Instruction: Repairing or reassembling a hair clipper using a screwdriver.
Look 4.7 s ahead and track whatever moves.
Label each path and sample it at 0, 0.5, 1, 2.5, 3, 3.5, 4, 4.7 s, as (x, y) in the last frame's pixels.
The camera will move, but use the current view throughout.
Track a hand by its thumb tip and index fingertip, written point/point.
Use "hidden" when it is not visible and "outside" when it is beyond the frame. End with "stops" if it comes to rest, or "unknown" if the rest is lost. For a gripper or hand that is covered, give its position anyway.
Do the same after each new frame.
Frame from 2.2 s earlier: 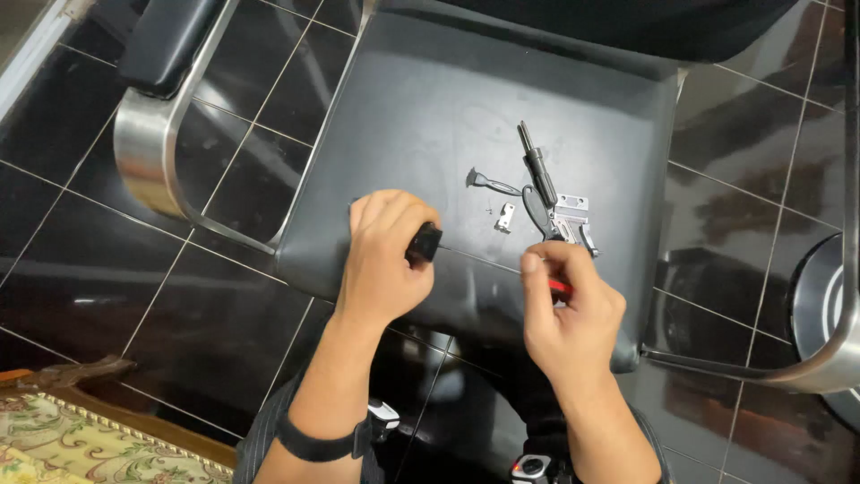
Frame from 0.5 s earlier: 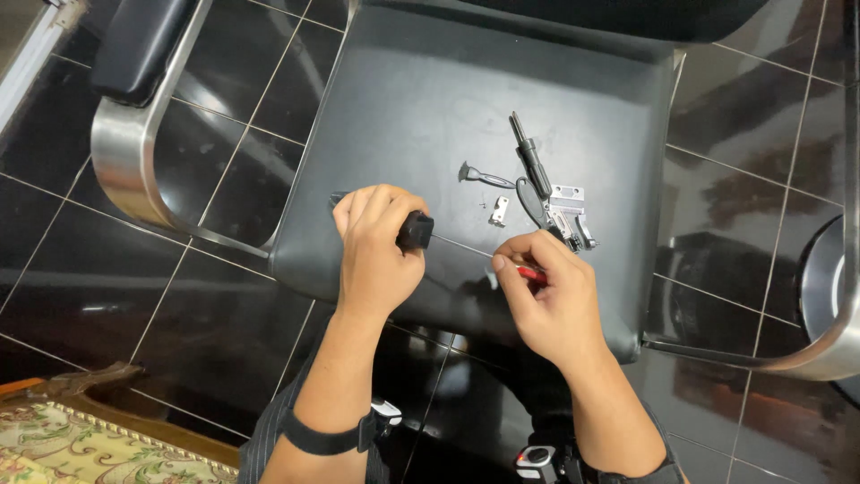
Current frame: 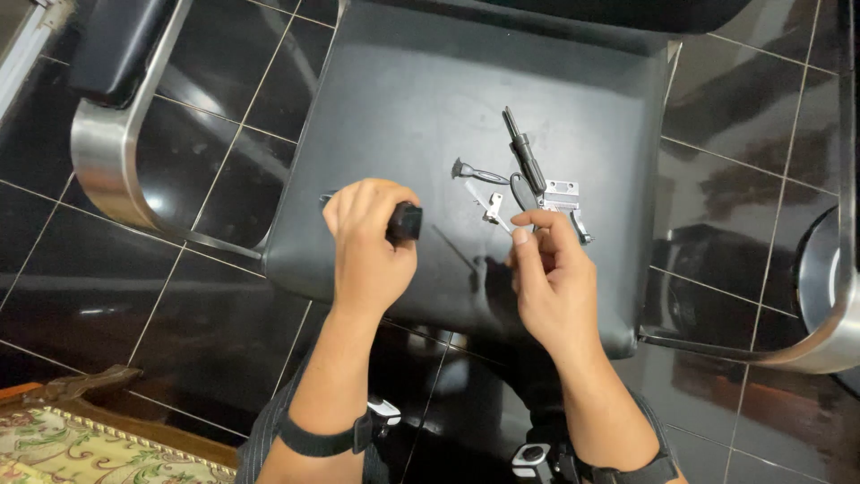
black hair clipper body: (403, 223) (430, 245) (442, 248) (420, 240) (424, 244) (427, 247) (423, 246) (428, 260)
red-handled screwdriver: (515, 233) (495, 239) (496, 236) (513, 211) (508, 214) (506, 214) (495, 210) (493, 230)
left hand: (407, 225)/(414, 204) (444, 250)/(444, 230) (456, 252)/(456, 233) (421, 247)/(427, 223) (425, 246)/(431, 228) (426, 251)/(433, 230) (432, 251)/(431, 225) (469, 250)/(451, 246)
right hand: (519, 232)/(513, 225) (452, 260)/(459, 242) (461, 256)/(469, 249) (504, 212)/(502, 204) (477, 224)/(479, 210) (475, 222)/(479, 216) (469, 224)/(478, 221) (474, 245)/(470, 249)

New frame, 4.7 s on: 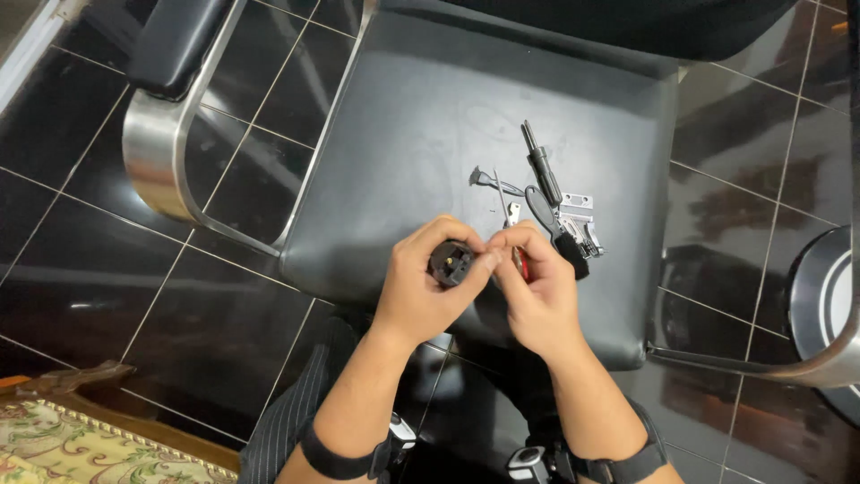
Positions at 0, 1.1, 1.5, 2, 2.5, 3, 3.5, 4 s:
black hair clipper body: (451, 263) (456, 263) (453, 262) (454, 264) (469, 272) (469, 267) stops
red-handled screwdriver: (512, 237) (520, 237) (517, 233) (524, 234) (526, 244) (520, 248) (530, 247) (529, 249)
left hand: (492, 255)/(475, 250) (497, 263)/(479, 250) (494, 262)/(477, 249) (493, 261)/(477, 249) (504, 272)/(483, 249) (496, 271)/(479, 241) stops
right hand: (493, 251)/(489, 254) (506, 254)/(504, 259) (506, 254)/(500, 258) (501, 256)/(503, 254) (501, 272)/(500, 270) (491, 273)/(494, 268) (494, 272)/(502, 270) (493, 270)/(501, 263)

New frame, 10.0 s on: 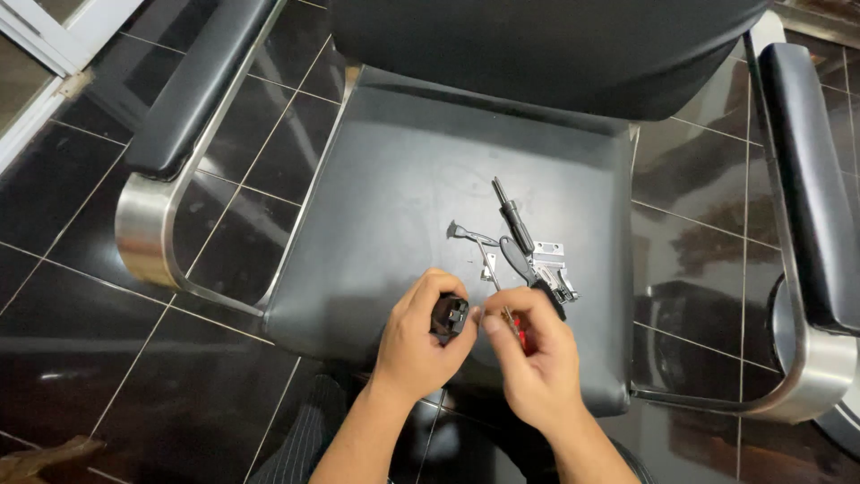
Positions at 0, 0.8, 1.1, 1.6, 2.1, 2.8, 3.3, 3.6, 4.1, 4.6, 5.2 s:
black hair clipper body: (449, 316) (445, 337) (450, 340) (457, 344) (459, 345) (461, 342) stops
red-handled screwdriver: (505, 307) (556, 308) (589, 328) (585, 348) (575, 364) (578, 372) (565, 371) (565, 369) (569, 351) (561, 383) (570, 338)
left hand: (476, 311)/(457, 295) (483, 340)/(460, 330) (489, 343)/(468, 335) (494, 348)/(469, 337) (497, 346)/(473, 337) (499, 344)/(477, 331) stops
right hand: (491, 321)/(491, 310) (537, 325)/(536, 281) (609, 328)/(563, 312) (583, 343)/(589, 325) (571, 360)/(585, 344) (572, 377)/(598, 353) (559, 379)/(590, 356) (559, 375)/(590, 353) (573, 354)/(590, 342) (544, 384)/(569, 397) (583, 328)/(590, 325)

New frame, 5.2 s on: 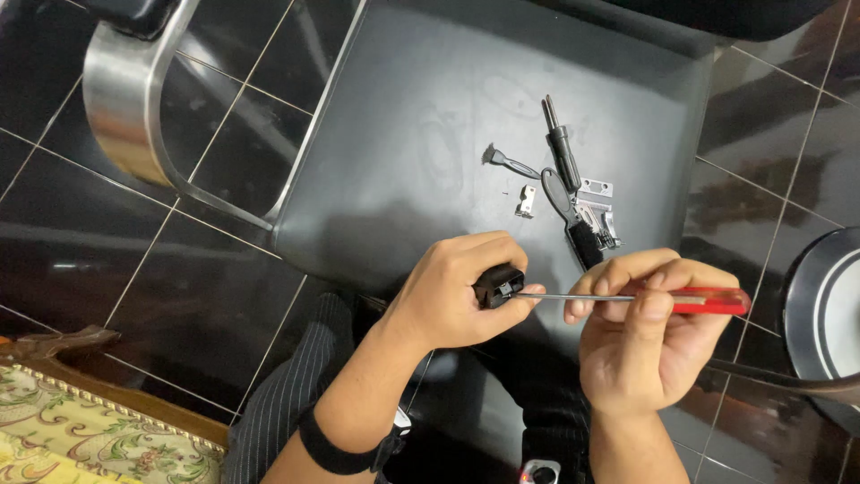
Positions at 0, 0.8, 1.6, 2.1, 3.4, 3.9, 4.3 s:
red-handled screwdriver: (634, 298) (606, 383) (618, 349) (613, 359) (613, 342) (618, 336) (613, 343)
right hand: (656, 290)/(659, 286) (583, 388)/(605, 382) (610, 352)/(637, 337) (602, 368)/(616, 359) (628, 366)/(699, 326) (645, 365)/(707, 325) (651, 364)/(717, 356)

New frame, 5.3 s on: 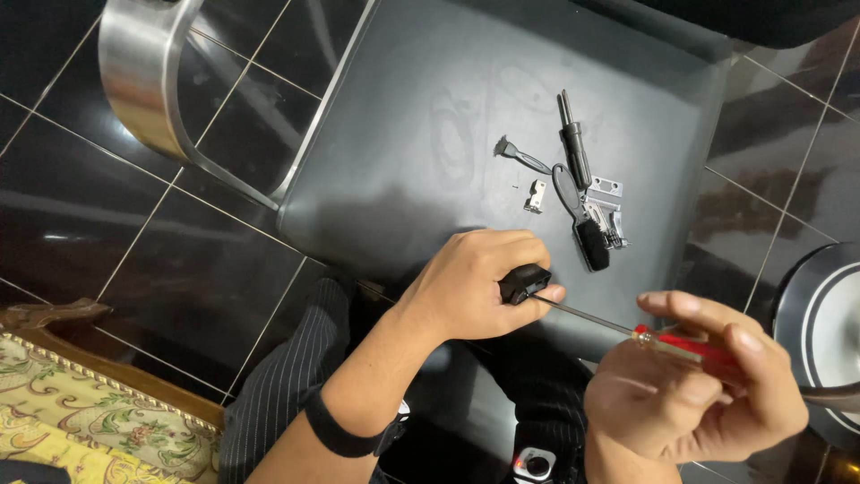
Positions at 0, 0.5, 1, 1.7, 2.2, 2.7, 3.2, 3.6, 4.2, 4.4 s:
right hand: (703, 384)/(743, 342) (703, 360)/(745, 347) (716, 379)/(742, 338) (699, 374)/(745, 334) (691, 372)/(748, 343) (705, 363)/(737, 335) (700, 390)/(742, 329) (678, 361)/(724, 340) (670, 362)/(758, 340) (661, 334)/(739, 341)

